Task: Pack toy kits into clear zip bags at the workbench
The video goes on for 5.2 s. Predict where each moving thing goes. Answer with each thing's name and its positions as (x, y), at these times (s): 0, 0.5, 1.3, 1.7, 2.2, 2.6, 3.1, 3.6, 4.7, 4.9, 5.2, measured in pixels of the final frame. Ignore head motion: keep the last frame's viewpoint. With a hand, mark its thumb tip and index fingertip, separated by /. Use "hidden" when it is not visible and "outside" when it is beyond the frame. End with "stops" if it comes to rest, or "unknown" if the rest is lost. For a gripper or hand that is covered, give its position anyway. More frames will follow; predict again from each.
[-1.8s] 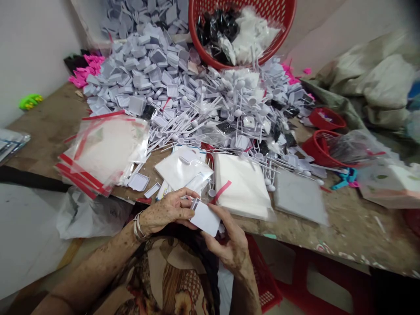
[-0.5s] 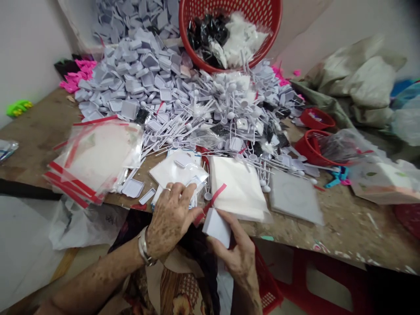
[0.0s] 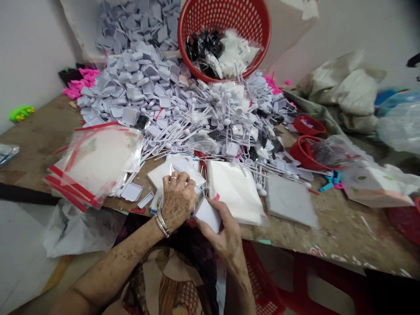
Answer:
lavender square plastic toy tray: (208, 215) (190, 194) (190, 183) (189, 184) (186, 182) (187, 180) (186, 172) stops
clear zip bag with printed card and red strip: (175, 177) (174, 180) (175, 182) (173, 184) (173, 185) (173, 186) (173, 184) (177, 184) stops
left hand: (192, 187)/(193, 185) (192, 178)/(195, 169) (184, 170)/(190, 167) (184, 170)/(189, 160) unknown
right hand: (202, 218)/(205, 202) (184, 196)/(192, 185) (185, 184)/(193, 176) (183, 183)/(191, 175) (182, 183)/(191, 172) (188, 189)/(194, 177) (189, 182)/(188, 178) (228, 172)/(221, 166) (218, 119)/(215, 120) (217, 115)/(214, 118) (225, 112)/(223, 117)

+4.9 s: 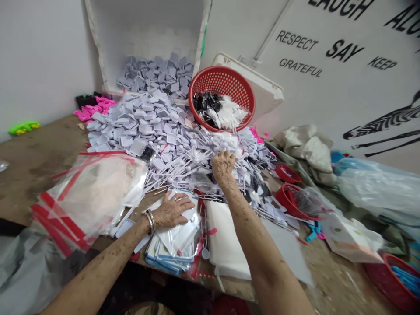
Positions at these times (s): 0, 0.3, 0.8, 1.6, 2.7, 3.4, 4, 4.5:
clear zip bag with printed card and red strip: (175, 225) (175, 225) (175, 225) (175, 225) (183, 228) stops
long white plastic toy spoon: hidden hidden hidden (243, 128) (193, 234) (184, 225) stops
left hand: (186, 219)/(193, 207) (186, 219)/(194, 208) (186, 219)/(194, 207) (187, 218)/(194, 204) (183, 227)/(182, 217) (170, 218)/(169, 205) stops
right hand: (218, 159)/(215, 160) (225, 159)/(223, 162) unknown

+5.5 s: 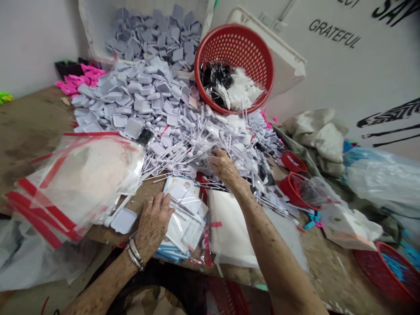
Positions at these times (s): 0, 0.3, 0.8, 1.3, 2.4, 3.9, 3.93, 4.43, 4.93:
left hand: (171, 208)/(170, 195) (171, 207)/(172, 196) (172, 208)/(172, 195) (204, 235)/(190, 219) (174, 214)/(175, 195) (191, 218)/(197, 201) stops

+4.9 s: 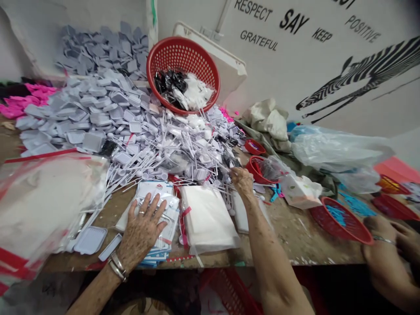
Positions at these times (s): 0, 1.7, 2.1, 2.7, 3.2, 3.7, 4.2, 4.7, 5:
small packet of white pieces: hidden hidden (174, 254) (188, 232) (219, 255) (199, 236) (186, 228) (178, 225) (175, 226)
small packet of black pieces: (108, 148) hidden (120, 145) (170, 222) (202, 246) (187, 240) (172, 230) (162, 223) (159, 225)
left hand: (162, 218)/(167, 202) (117, 143)/(112, 141) (115, 141)/(122, 144) (186, 233)/(177, 217) (165, 237)/(179, 226) (172, 241)/(178, 236) (163, 229)/(172, 214) (146, 225)/(150, 204) (146, 224)/(149, 204)

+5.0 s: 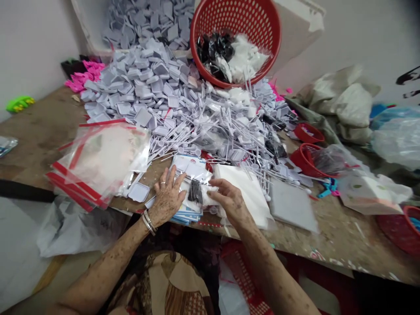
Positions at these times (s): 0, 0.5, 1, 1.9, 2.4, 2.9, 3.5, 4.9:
small packet of white pieces: (210, 195) (213, 200) (211, 196) (223, 200) (216, 201) (202, 199) (200, 195) (198, 197)
small packet of black pieces: (195, 192) (194, 193) (194, 187) (189, 189) (186, 190) (186, 190) (183, 186) hidden
left hand: (181, 190)/(184, 174) (184, 189)/(185, 174) (196, 196)/(198, 178) (212, 196)/(212, 191) (210, 198)/(218, 196) (186, 189)/(185, 175) (192, 193)/(181, 173) (189, 196)/(184, 174)
right hand: (208, 192)/(209, 184) (212, 196)/(205, 187) (216, 193)/(212, 188) (232, 201)/(226, 193) (216, 197)/(216, 196) (210, 197)/(211, 197) (208, 197)/(210, 198) (213, 195)/(209, 196)

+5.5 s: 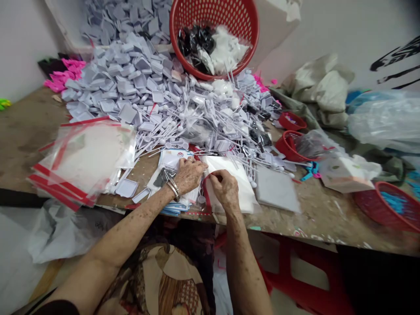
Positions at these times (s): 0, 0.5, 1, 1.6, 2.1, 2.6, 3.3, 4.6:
left hand: (200, 173)/(208, 168) (205, 220)/(204, 228) (212, 211)/(202, 217) (209, 210)/(208, 213) (208, 213)/(209, 210) (206, 212)/(207, 214) (203, 214)/(205, 219) (193, 219)/(194, 225)
right hand: (210, 174)/(208, 176) (210, 213)/(208, 217) (213, 218)/(211, 219) (212, 218)/(210, 211) (208, 215)/(205, 211) (210, 222)/(207, 216) (207, 217)/(202, 217) (198, 221)/(194, 220)

